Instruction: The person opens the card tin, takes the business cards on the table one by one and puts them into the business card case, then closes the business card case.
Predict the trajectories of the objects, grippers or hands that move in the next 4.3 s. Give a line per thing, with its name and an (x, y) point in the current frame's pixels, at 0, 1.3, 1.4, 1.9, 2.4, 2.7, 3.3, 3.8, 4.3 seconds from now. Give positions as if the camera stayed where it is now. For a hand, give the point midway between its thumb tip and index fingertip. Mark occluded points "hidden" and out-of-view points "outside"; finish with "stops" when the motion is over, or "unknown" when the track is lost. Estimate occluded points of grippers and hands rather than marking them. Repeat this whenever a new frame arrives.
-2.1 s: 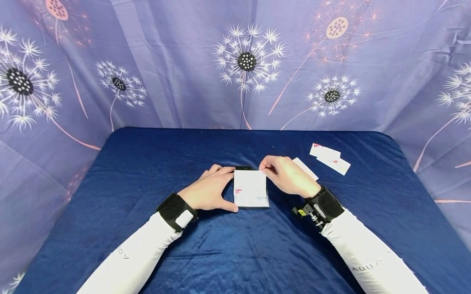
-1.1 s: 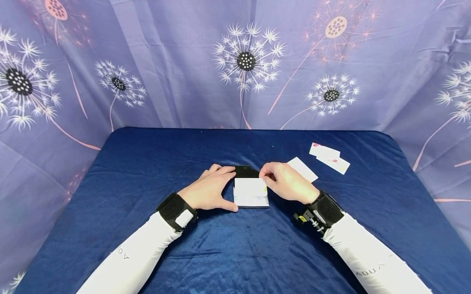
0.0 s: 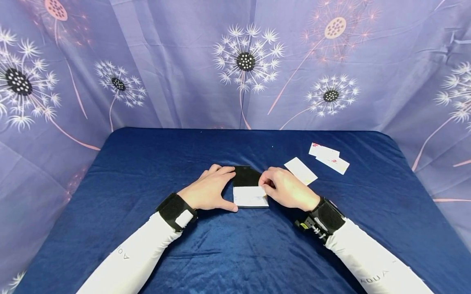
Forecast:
white business card: (301, 171) (301, 171) (301, 171) (301, 171) (300, 171) (300, 170) (297, 170) (290, 165) (276, 163)
right hand: (264, 187) (290, 172) (295, 171) (307, 170) (310, 179) (310, 180) (314, 170) (308, 163) (295, 160)

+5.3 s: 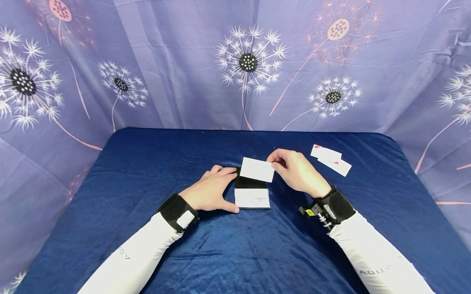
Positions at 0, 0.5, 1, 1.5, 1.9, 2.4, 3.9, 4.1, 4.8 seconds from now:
white business card: (258, 170) (252, 176) (252, 184) (251, 191) (251, 193) stops
right hand: (273, 164) (267, 170) (266, 176) (265, 183) (265, 186) (265, 188) (281, 173) (287, 168) (317, 149)

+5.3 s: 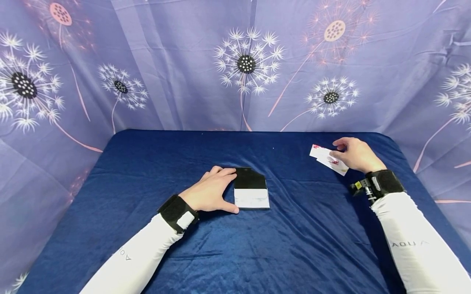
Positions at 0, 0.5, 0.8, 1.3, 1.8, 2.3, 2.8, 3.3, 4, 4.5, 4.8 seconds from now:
business card with red floral corners: (324, 154) (325, 154) (324, 153) (325, 152) (320, 150) (308, 150) (293, 152) (278, 162) (259, 174) (252, 179) (251, 182)
right hand: (334, 149) (335, 155) (335, 156) (340, 151) (336, 146) (325, 145) (310, 147) (294, 155) (274, 167) (267, 171) (265, 174)

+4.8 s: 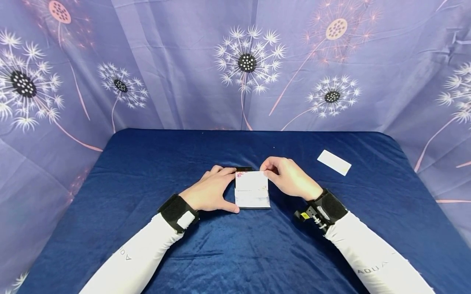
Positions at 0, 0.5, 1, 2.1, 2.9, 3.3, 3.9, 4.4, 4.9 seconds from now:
business card with red floral corners: (252, 181) (251, 185) (252, 188) (251, 194) stops
right hand: (266, 173) (265, 176) (266, 181) (265, 187) (263, 189) (271, 181) (296, 166) (317, 160) (334, 157)

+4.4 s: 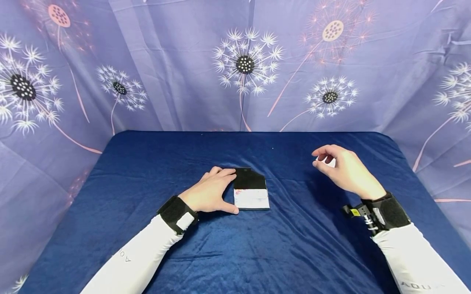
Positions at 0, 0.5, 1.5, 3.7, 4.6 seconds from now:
white business card: (328, 161) (328, 161) (333, 163) (325, 158) (305, 156)
right hand: (316, 160) (332, 157) (347, 162) (344, 156) (324, 153)

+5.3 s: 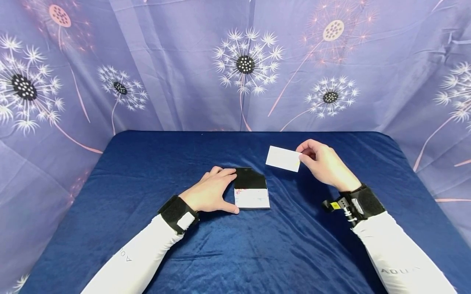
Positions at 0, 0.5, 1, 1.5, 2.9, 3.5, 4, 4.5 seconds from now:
white business card: (283, 158) (270, 164) (258, 170) (252, 177) (251, 190) (252, 193) stops
right hand: (301, 154) (288, 158) (275, 164) (268, 170) (266, 183) (267, 186) (267, 188) (266, 191)

